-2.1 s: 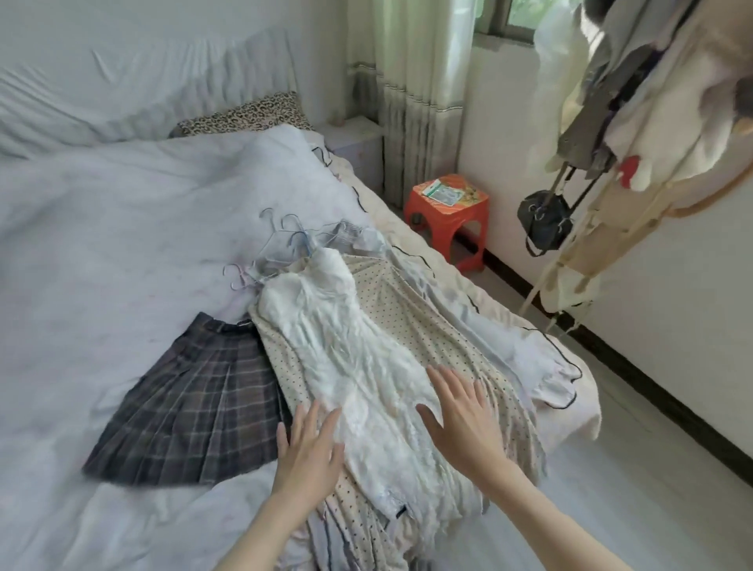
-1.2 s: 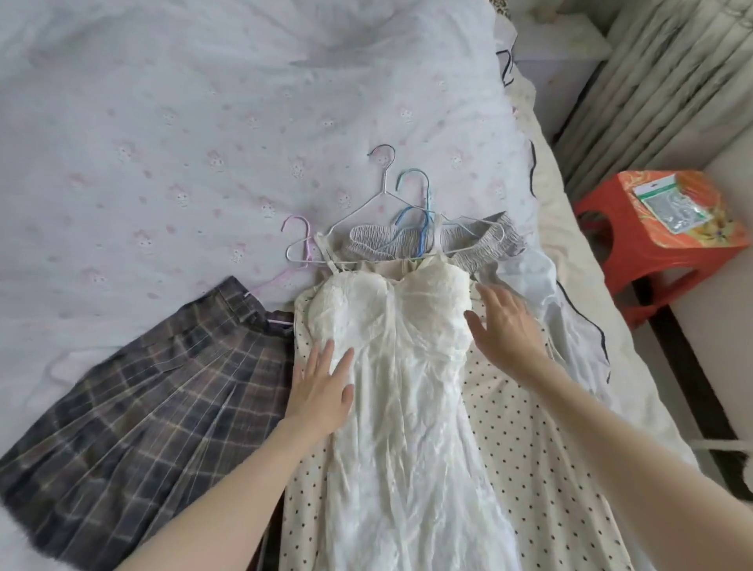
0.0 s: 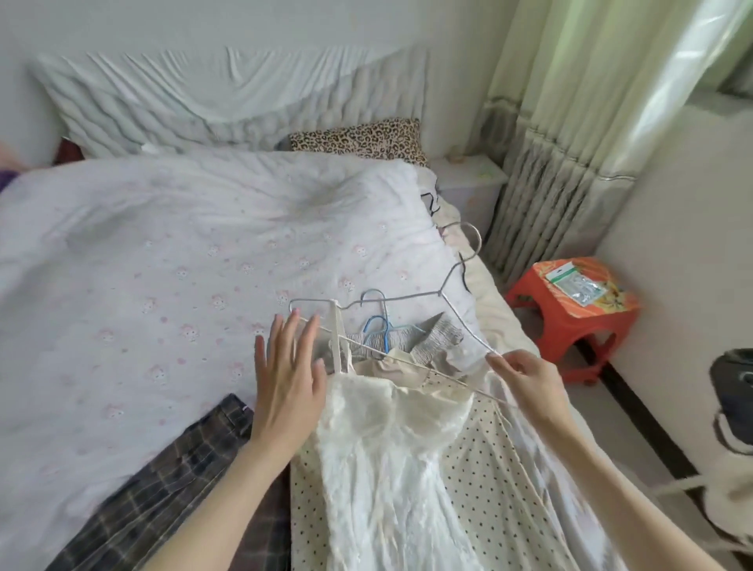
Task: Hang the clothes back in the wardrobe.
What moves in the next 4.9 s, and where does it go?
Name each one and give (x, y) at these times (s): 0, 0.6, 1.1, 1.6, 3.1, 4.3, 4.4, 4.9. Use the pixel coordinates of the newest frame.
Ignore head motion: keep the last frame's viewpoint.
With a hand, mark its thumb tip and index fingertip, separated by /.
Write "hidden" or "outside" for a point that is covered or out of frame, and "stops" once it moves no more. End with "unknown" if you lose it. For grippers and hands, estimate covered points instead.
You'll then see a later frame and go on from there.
white lace dress on hanger: (394, 494) outside outside hidden hidden hidden hidden hidden
left hand: (315, 357)/(312, 316) outside unknown

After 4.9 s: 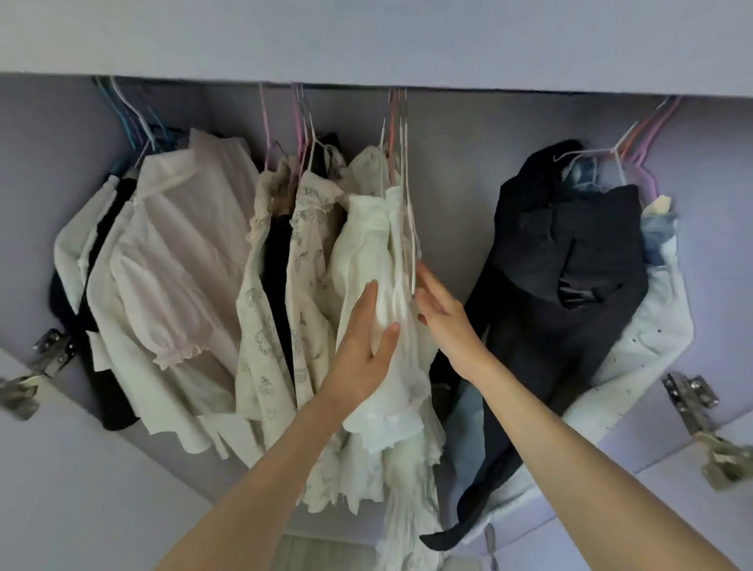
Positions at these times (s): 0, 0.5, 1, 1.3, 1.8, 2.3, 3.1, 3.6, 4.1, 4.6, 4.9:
white lace dress on hanger: (418, 441) (425, 430) (425, 430) (422, 459) (416, 429) (419, 437) (407, 461) (407, 461) (407, 461) hidden hidden
left hand: (396, 320)/(373, 277) (373, 509)/(372, 471) (370, 568)/(364, 543) (393, 566)/(394, 534) (389, 505)/(392, 497) (389, 542)/(388, 521) (350, 565)/(349, 541) outside unknown
right hand: (415, 287)/(409, 264) (422, 514)/(426, 491) (419, 569)/(438, 560) (418, 559)/(419, 566) (410, 507)/(406, 506) (401, 533)/(401, 512) (379, 547)/(382, 519) outside unknown

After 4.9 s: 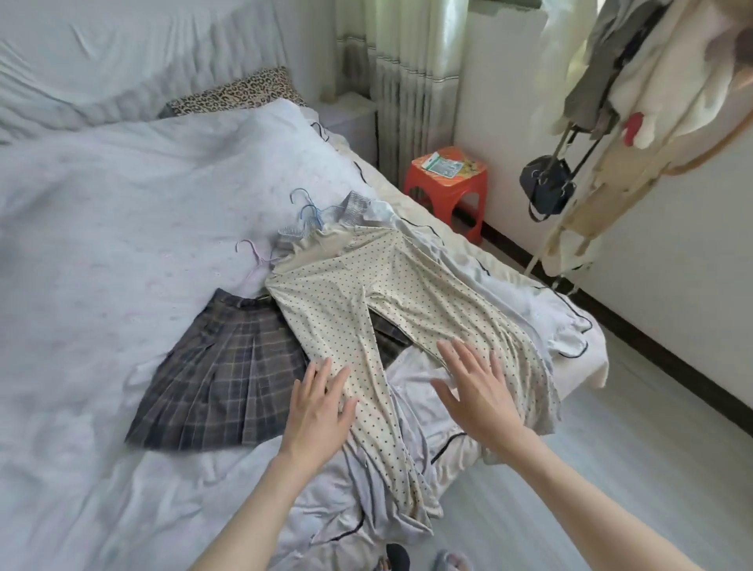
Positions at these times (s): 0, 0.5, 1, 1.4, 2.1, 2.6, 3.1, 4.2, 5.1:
cream polka-dot pants on hanger: (371, 297) (371, 297) (371, 297) (367, 308) (395, 241) (588, 239) outside hidden hidden
left hand: (353, 392)/(347, 358) (324, 311)/(314, 295) (320, 302)/(312, 287) (308, 294)/(308, 285) (337, 162)/(339, 171) (558, 91)/(561, 87) outside unknown
right hand: (427, 375)/(437, 336) (376, 258)/(376, 238) (351, 235)/(352, 220) (356, 231)/(357, 236) (440, 146)/(435, 144) outside unknown

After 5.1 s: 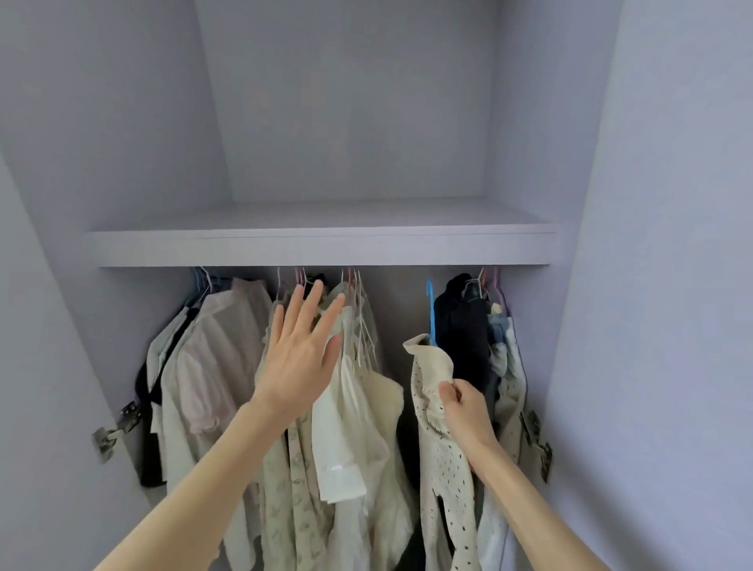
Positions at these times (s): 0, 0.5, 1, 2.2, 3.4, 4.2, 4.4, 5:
cream polka-dot pants on hanger: (445, 471) (434, 402) (460, 418) (460, 407) stops
left hand: (333, 330)/(337, 291) (349, 264)/(346, 231) (351, 261)/(345, 227) (210, 477)/(201, 441) unknown
right hand: (444, 383)/(443, 400) (430, 308)/(429, 319) (470, 318)/(471, 325) (278, 429)/(284, 391) unknown

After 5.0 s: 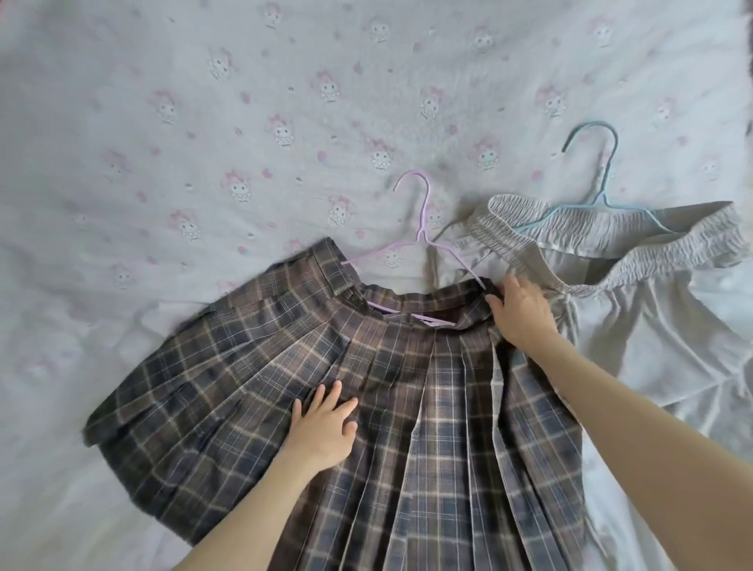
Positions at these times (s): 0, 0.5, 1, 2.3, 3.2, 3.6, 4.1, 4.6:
plaid pleated skirt on hanger: (371, 418) (363, 479) hidden hidden hidden hidden hidden hidden
left hand: (351, 415)/(355, 390) (314, 397)/(319, 358) unknown
right hand: (491, 295)/(505, 290) (520, 346)/(534, 362) unknown

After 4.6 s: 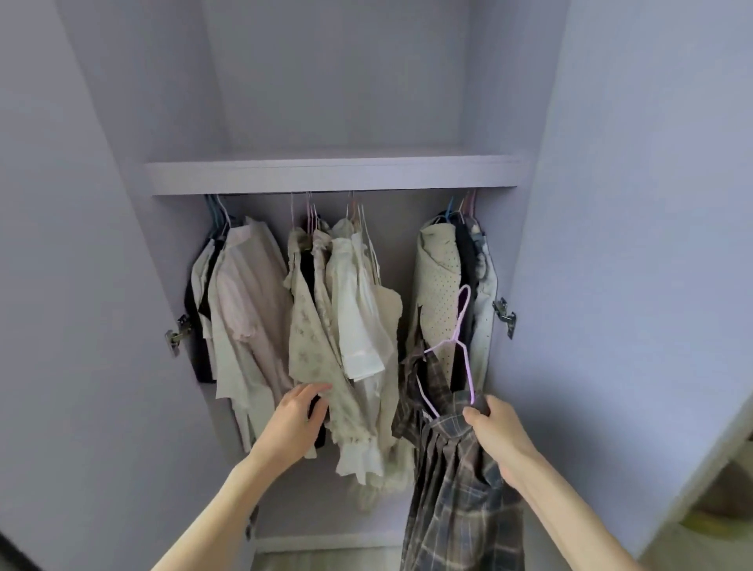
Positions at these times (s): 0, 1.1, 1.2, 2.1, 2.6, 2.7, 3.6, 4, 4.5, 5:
plaid pleated skirt on hanger: (461, 489) (405, 304) (402, 302) (387, 304) (376, 297) (376, 296) hidden hidden hidden hidden
left hand: (325, 396)/(332, 381) (373, 255)/(355, 238) (378, 253)/(359, 237) (357, 270)/(347, 253) (364, 265)/(355, 249) (364, 264)/(356, 249) (152, 435)/(113, 420) unknown
right hand: (467, 406)/(464, 413) (408, 239)/(411, 234) (405, 235)/(407, 233) (368, 256)/(367, 251) (362, 249)/(361, 247) (364, 247)/(362, 245) (180, 388)/(144, 365) outside unknown

